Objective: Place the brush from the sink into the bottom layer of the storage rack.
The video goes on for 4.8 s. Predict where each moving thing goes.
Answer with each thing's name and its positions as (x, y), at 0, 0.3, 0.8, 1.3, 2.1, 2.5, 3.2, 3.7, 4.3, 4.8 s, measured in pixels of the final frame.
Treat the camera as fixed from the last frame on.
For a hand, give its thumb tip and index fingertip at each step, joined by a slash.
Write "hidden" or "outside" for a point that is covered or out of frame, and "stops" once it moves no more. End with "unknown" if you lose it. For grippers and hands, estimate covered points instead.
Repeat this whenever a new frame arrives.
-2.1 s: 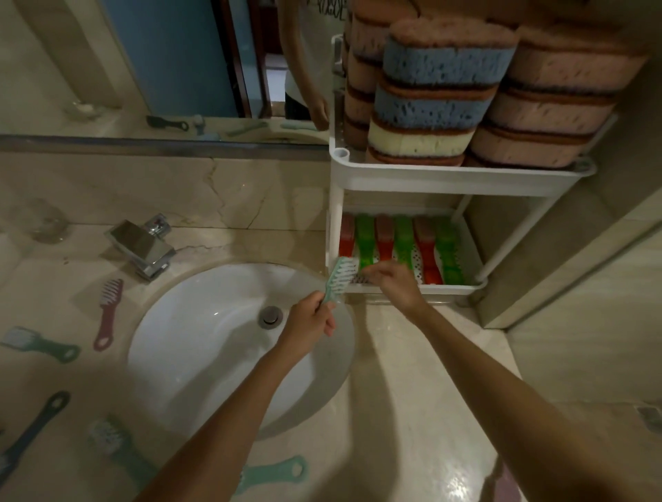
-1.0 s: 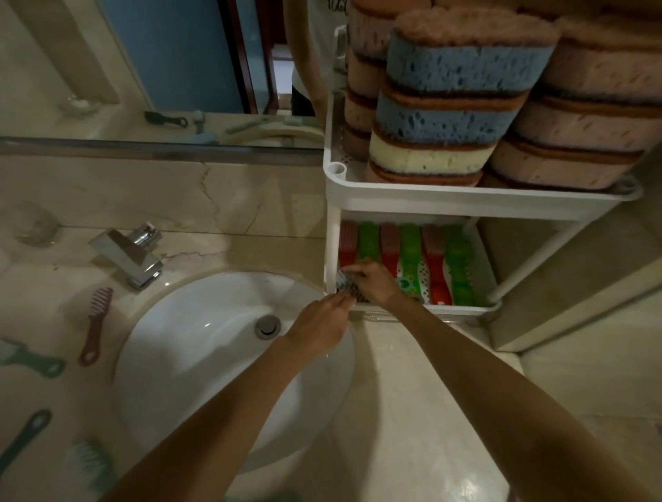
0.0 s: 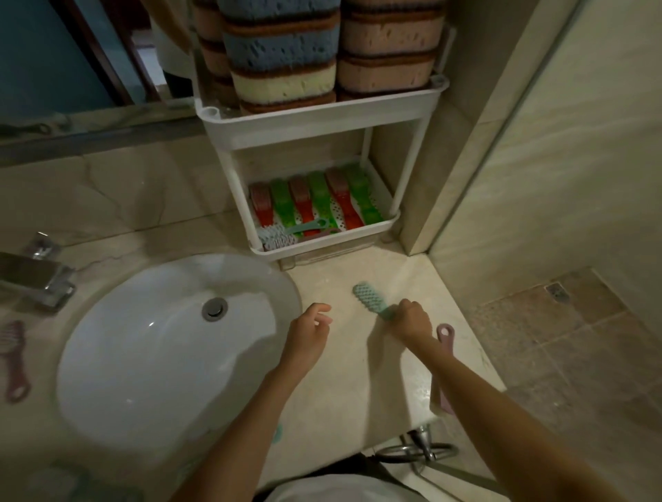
mint green scrub brush: (383, 308) (345, 316) (364, 336) (319, 336) (260, 282) (249, 272) (271, 267) (309, 215) (324, 230) (320, 232)
pink scrub brush: (443, 367) (443, 367) (447, 365) (380, 304) (314, 248) (291, 202) (284, 215) stops
left hand: (319, 323)/(328, 312) (340, 313)/(322, 300) (353, 309)/(345, 303) (338, 307)/(320, 308) (279, 248)/(262, 248) (268, 246)/(266, 243) (282, 244)/(277, 246) (295, 201)/(283, 202) (281, 252)/(280, 237) (272, 257)/(269, 242)
right hand: (388, 314)/(399, 311) (355, 336)/(356, 326) (441, 356)/(456, 350) (381, 294)/(372, 294) (318, 248)/(307, 236) (300, 206)/(293, 199) (300, 213)/(284, 208) (316, 216)/(314, 220) (326, 219)/(324, 216) (330, 228)/(317, 212)

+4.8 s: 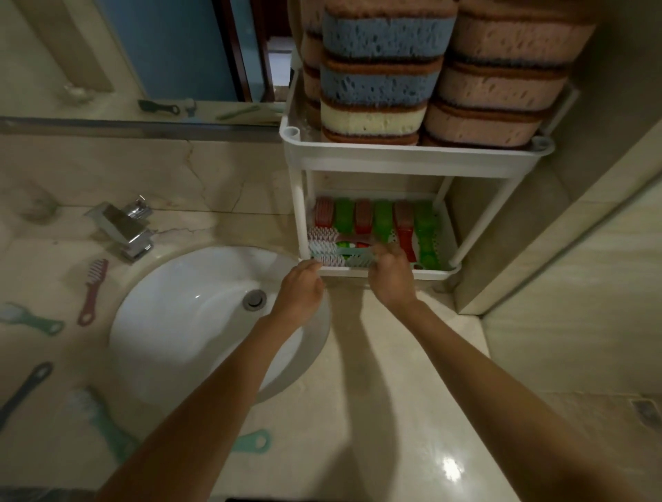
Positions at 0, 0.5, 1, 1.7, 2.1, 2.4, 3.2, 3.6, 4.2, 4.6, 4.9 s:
mint green scrub brush: (240, 443) (224, 448) (222, 437) (242, 411) (328, 331) (387, 255) (376, 250) (376, 250) (368, 249) stops
green scrub brush: (106, 423) (106, 423) (106, 421) (127, 392) (229, 325) (303, 271) (323, 255) (319, 258) (332, 257) (358, 234) (389, 225)
left hand: (314, 273)/(317, 258) (189, 406)/(194, 390) (112, 442)/(81, 442) (107, 419)/(115, 399) (226, 337)/(228, 339) (301, 282)/(304, 280) (325, 243)/(323, 253) (320, 244)/(316, 251) (332, 247)/(322, 243) (351, 223)/(336, 219) (336, 240)/(339, 232)
right hand: (379, 262)/(372, 242) (225, 451)/(233, 435) (218, 450)/(213, 421) (230, 420)/(242, 401) (321, 343)/(330, 327) (389, 265)/(393, 245) (379, 247)/(367, 237) (387, 248)/(380, 239) (362, 245)/(359, 243) (370, 254)/(368, 247) (398, 226)/(400, 214)

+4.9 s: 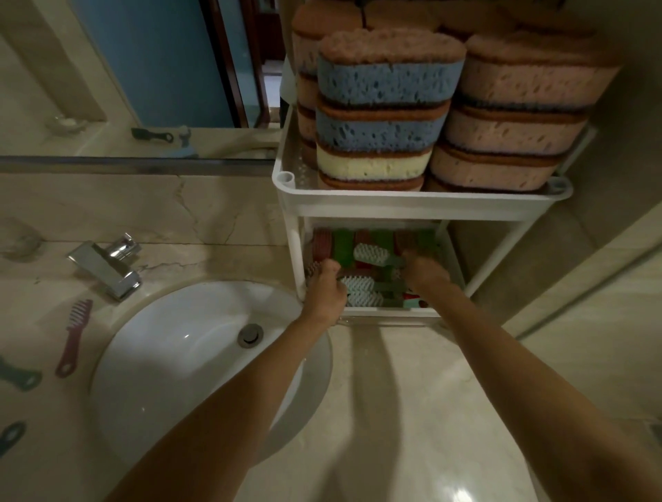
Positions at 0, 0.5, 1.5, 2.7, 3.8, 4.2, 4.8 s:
green scrub brush: (391, 260) (374, 271) (367, 270) stops
dark blue scrub brush: (6, 440) (6, 440) (6, 440) (40, 466) (249, 372) (386, 317) (414, 271)
blue scrub brush: outside outside outside outside (135, 379) (291, 342) (340, 302)
left hand: (336, 279)/(339, 269) (331, 295)/(339, 270) (196, 412)/(208, 399) outside (155, 352)/(166, 360) (315, 317)/(320, 324) (351, 277)/(355, 283)
right hand: (400, 260)/(402, 246) (381, 272)/(371, 269) (262, 397)/(249, 383) (1, 482)/(13, 459) (221, 389)/(239, 371) (383, 330)/(387, 310) (419, 277)/(416, 269)

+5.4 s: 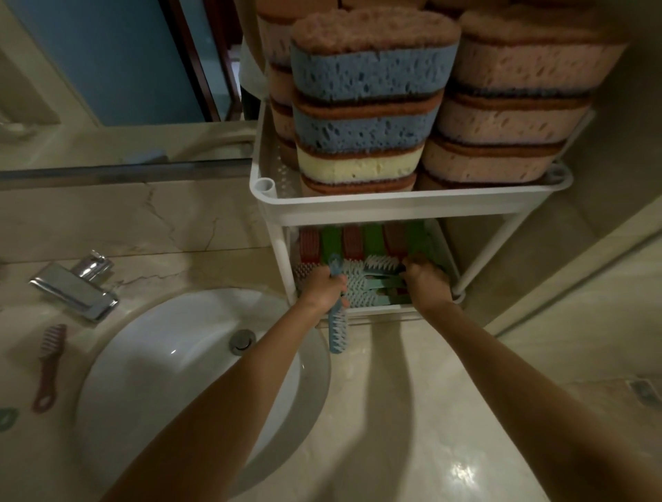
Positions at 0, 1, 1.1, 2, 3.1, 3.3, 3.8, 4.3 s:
blue scrub brush: (337, 304) (338, 306) (338, 306) (391, 302) (400, 275) stops
left hand: (339, 279)/(345, 284) (342, 281)/(351, 278) (343, 279)/(353, 278) (377, 300)/(379, 299) (349, 294)/(351, 273) (349, 293)/(351, 272) (347, 293)/(350, 265) (167, 406)/(175, 392)
right hand: (410, 272)/(406, 267) (402, 271)/(411, 262) (406, 269)/(414, 262) (398, 267)/(403, 276) (405, 280)/(397, 258) (407, 279)/(396, 257) (407, 283)/(406, 259) (226, 388)/(218, 381)

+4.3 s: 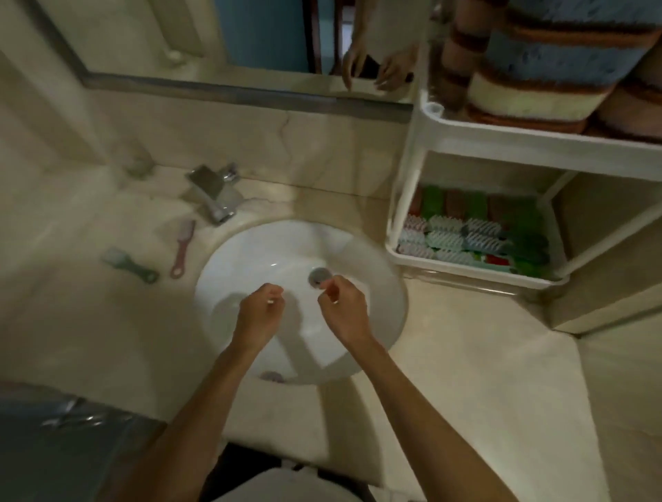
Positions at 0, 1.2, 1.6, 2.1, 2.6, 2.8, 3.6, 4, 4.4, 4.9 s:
pink scrub brush: (183, 247) (176, 241) (172, 243) (254, 269) (423, 276) (467, 264) (512, 235) stops
green scrub brush: (130, 266) (77, 266) (90, 224) (212, 250) (384, 295) (447, 289) (477, 264) (473, 263) (477, 257) (522, 239)
left hand: (277, 296)/(281, 289) (128, 271)/(142, 258) (127, 233)/(136, 233) (267, 273)/(269, 267) (419, 275)/(423, 276) (461, 260)/(463, 269) (471, 223)/(480, 244) (467, 223)/(478, 245) (469, 217)/(482, 234) (508, 209)/(522, 215)
right hand: (326, 295)/(320, 289) (172, 265)/(189, 261) (186, 252)/(191, 256) (284, 233)/(277, 241) (421, 291)/(416, 292) (457, 305)/(453, 294) (524, 245)/(526, 248) (521, 249)/(522, 263) (526, 253)/(523, 266) (499, 273)/(519, 261)

